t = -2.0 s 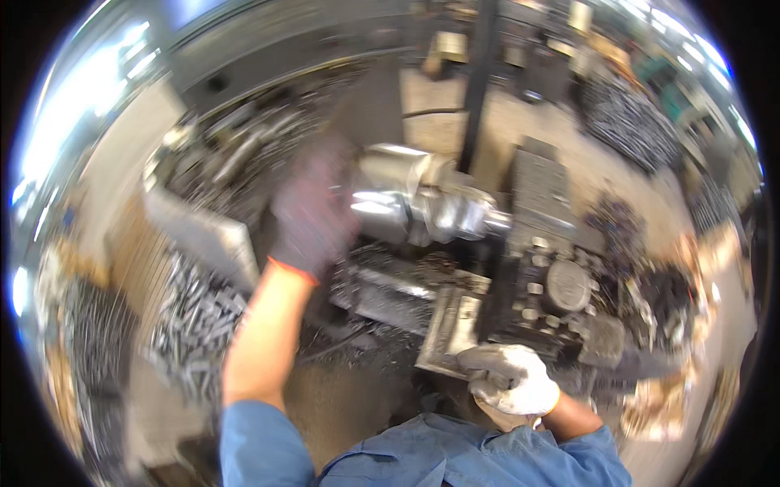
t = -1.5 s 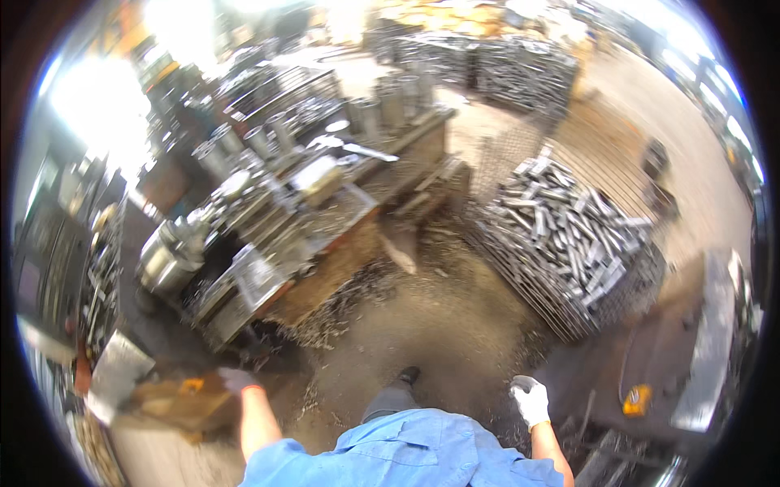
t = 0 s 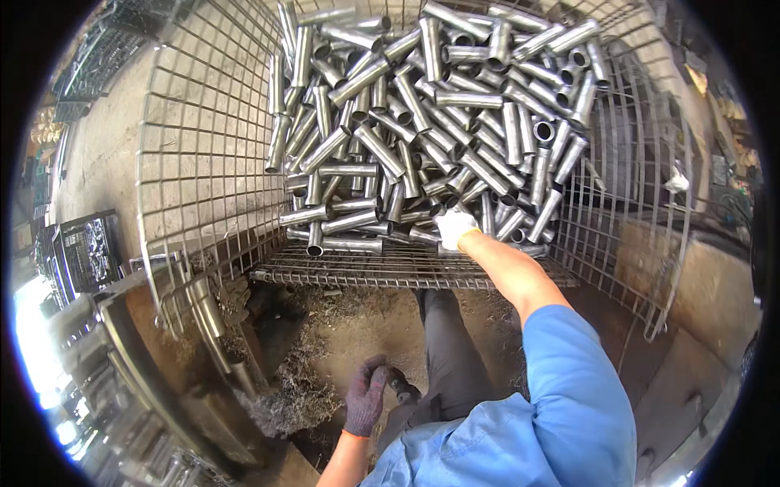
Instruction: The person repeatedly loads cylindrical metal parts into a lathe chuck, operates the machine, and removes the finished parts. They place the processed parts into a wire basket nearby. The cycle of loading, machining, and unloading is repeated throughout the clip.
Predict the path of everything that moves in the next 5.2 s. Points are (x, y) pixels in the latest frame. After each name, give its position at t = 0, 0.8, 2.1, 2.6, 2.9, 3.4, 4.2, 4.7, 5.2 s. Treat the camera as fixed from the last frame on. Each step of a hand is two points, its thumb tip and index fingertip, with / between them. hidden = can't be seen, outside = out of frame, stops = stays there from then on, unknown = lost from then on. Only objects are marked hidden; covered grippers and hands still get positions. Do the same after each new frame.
steel tube: hidden (398, 270) outside outside stops
steel tube: hidden (380, 311) outside stops
left hand: (382, 372)/(382, 362) (358, 348)/(392, 330) outside outside outside outside outside outside outside
right hand: (446, 235)/(442, 224) (427, 332)/(425, 311) outside outside outside outside outside outside outside

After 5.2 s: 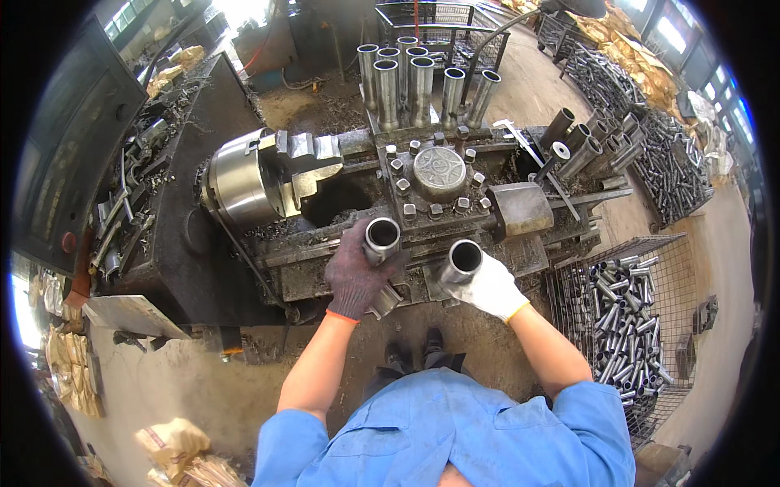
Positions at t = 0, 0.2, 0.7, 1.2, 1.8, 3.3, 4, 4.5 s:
steel tube: (381, 242) (352, 242) (324, 298) (321, 155) (347, 154) (330, 153) hidden hidden
steel tube: (461, 265) (458, 268) (458, 268) (458, 268) (458, 268) (458, 268) (375, 402) outside
split metal sleeve half: (385, 301) (385, 301) (335, 289) (335, 146) (352, 148) hidden hidden hidden
left hand: (395, 258)/(363, 220) (355, 242)/(329, 216) (283, 283)/(319, 267) (364, 243)/(359, 235) (257, 366)/(265, 361) (136, 238)/(109, 223) (391, 450)/(381, 444) outside
right hand: (452, 290)/(458, 264) (411, 327)/(415, 304) (356, 314)/(367, 281) (388, 199)/(361, 134) (381, 175)/(372, 152) (528, 268)/(528, 249) (379, 383)/(382, 376) outside

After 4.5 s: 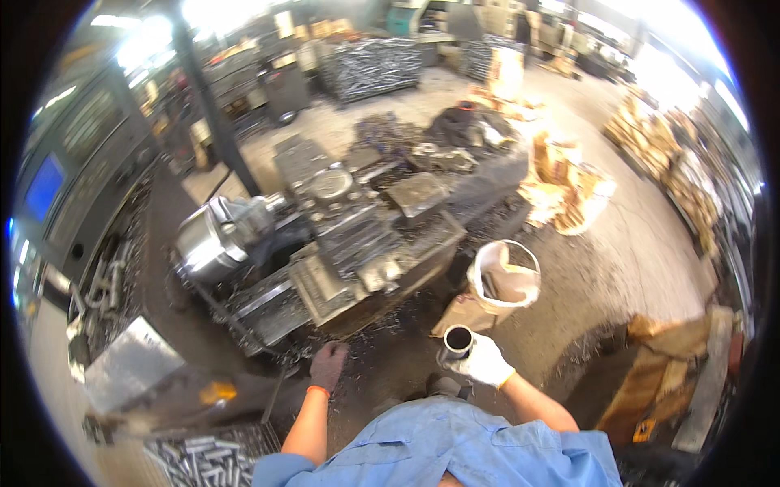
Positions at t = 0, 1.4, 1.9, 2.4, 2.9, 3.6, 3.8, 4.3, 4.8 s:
steel tube: (456, 345) (375, 245) (375, 245) (375, 245) (375, 245) (375, 245) (364, 262) (265, 302) (273, 179)
steel tube: (262, 208) (264, 221) (289, 216) (292, 151) (336, 297) hidden hidden hidden hidden
split metal sleeve half: hidden hidden (283, 213) (294, 155) (334, 283) (323, 279) (323, 279) (300, 272) (282, 178)
split metal sleeve half: hidden hidden hidden hidden (323, 295) (329, 326) (341, 331) (270, 320) (288, 186)
left hand: (341, 349)/(337, 346) (209, 216)/(194, 212) (212, 226)/(194, 217) (237, 216)/(220, 198) (325, 290)/(326, 288) (305, 306)/(324, 298) (318, 303)/(341, 307) (245, 295)/(266, 289) (233, 185)/(219, 184)
right hand: (444, 362)/(449, 342) (289, 223)/(288, 215) (315, 209)/(309, 196) (294, 191)/(292, 159) (365, 330)/(369, 321) (432, 262)/(430, 241) (368, 289)/(360, 272) (301, 281)/(307, 267) (301, 176)/(288, 163)

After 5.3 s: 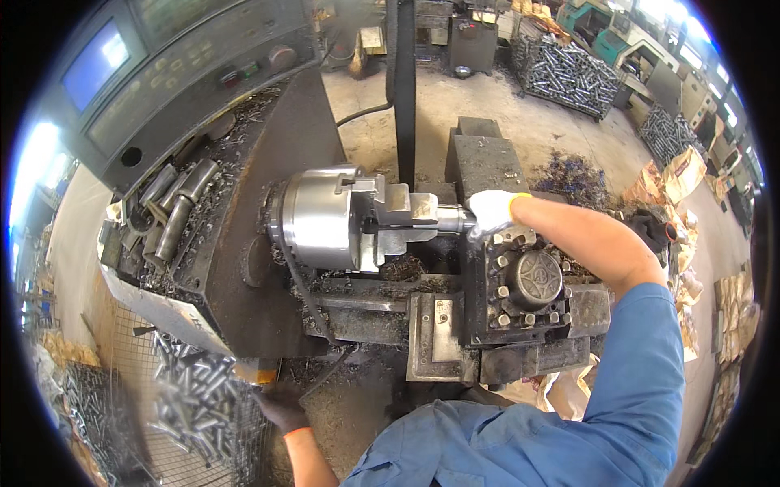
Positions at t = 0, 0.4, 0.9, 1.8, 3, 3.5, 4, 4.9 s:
steel tube: (439, 218) (424, 219) (421, 234) hidden hidden hidden hidden hidden
steel tube: hidden hidden hidden hidden hidden hidden (180, 404) outside
steel tube: hidden hidden hidden hidden hidden hidden (177, 394) outside
left hand: (255, 382)/(274, 381) (254, 381)/(264, 382) (252, 247)/(222, 216) outside outside (172, 480)/(169, 481) (175, 486)/(175, 486) outside
right hand: (465, 238)/(471, 221) (453, 222)/(439, 181) (521, 369)/(520, 339) (362, 436)/(354, 431) outside (175, 406)/(180, 398) (176, 392)/(180, 392) outside

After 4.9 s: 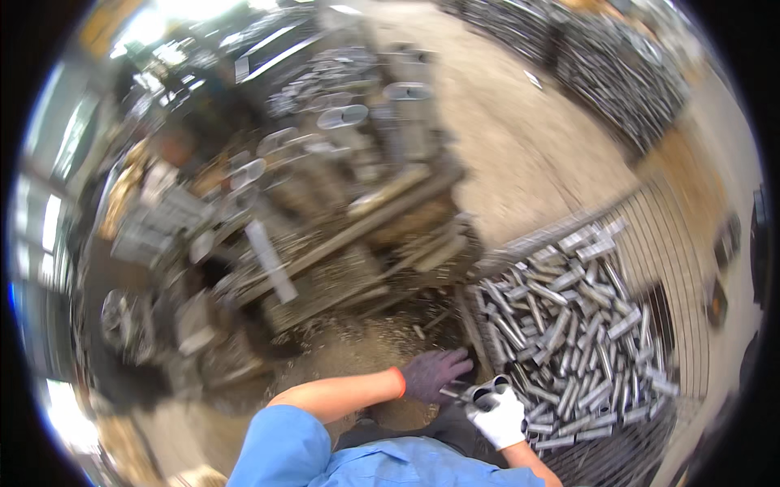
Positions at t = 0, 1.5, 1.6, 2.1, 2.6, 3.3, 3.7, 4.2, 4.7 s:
steel tube: hidden (134, 305) (129, 309) (153, 293) (157, 293) (89, 328) (176, 386) (154, 395) (136, 333)
steel tube: (472, 397) (144, 365) stops
steel tube: (494, 387) (161, 378) stops
split metal sleeve half: hidden hidden hidden hidden (165, 290) (100, 316) (185, 378) (170, 380) (170, 380)
split metal sleeve half: hidden hidden hidden hidden hidden hidden (182, 389) (172, 401) (151, 366)
left hand: (456, 392)/(474, 361) (125, 322)/(106, 306) (127, 320)/(109, 302) (122, 316)/(107, 300) (121, 316)/(108, 303) (107, 354)/(101, 326) (163, 377)/(170, 371) (159, 387)/(165, 373) (145, 356)/(144, 346)
right hand: (469, 406)/(479, 400) (144, 314)/(154, 298) (119, 288)/(128, 278) (158, 302)/(160, 287) (154, 306)/(164, 296) (103, 337)/(84, 309) (193, 408)/(204, 385) (167, 400)/(167, 376) (178, 368)/(179, 351)

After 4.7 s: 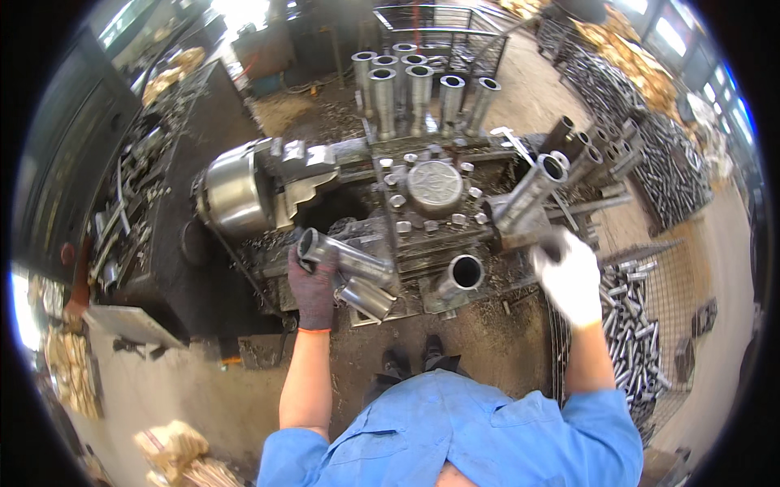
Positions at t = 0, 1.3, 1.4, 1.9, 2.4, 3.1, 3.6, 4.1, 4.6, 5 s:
steel tube: (530, 192) (530, 192) (530, 192) (530, 192) (530, 192) (530, 192) (520, 176) (299, 354) outside outside
steel tube: (344, 257) (366, 155) (357, 163) (345, 166) (332, 169) (332, 165) (332, 165) hidden hidden hidden
split metal sleeve half: (367, 298) (365, 159) (361, 163) hidden hidden hidden hidden hidden hidden hidden
left hand: (335, 250)/(317, 236) (299, 273)/(300, 264) (284, 307)/(285, 299) (233, 374)/(245, 373) (224, 372)/(238, 373) (100, 207)/(77, 195) (362, 405)/(361, 405) (410, 479)/(414, 476) outside/(513, 483) outside/(589, 482)
right hand: (521, 262)/(529, 241) (394, 158)/(381, 139) (390, 174)/(379, 152) (365, 185)/(362, 167) (360, 155)/(350, 125) (557, 266)/(562, 239) (516, 190)/(523, 173) (337, 433)/(299, 406) outside outside

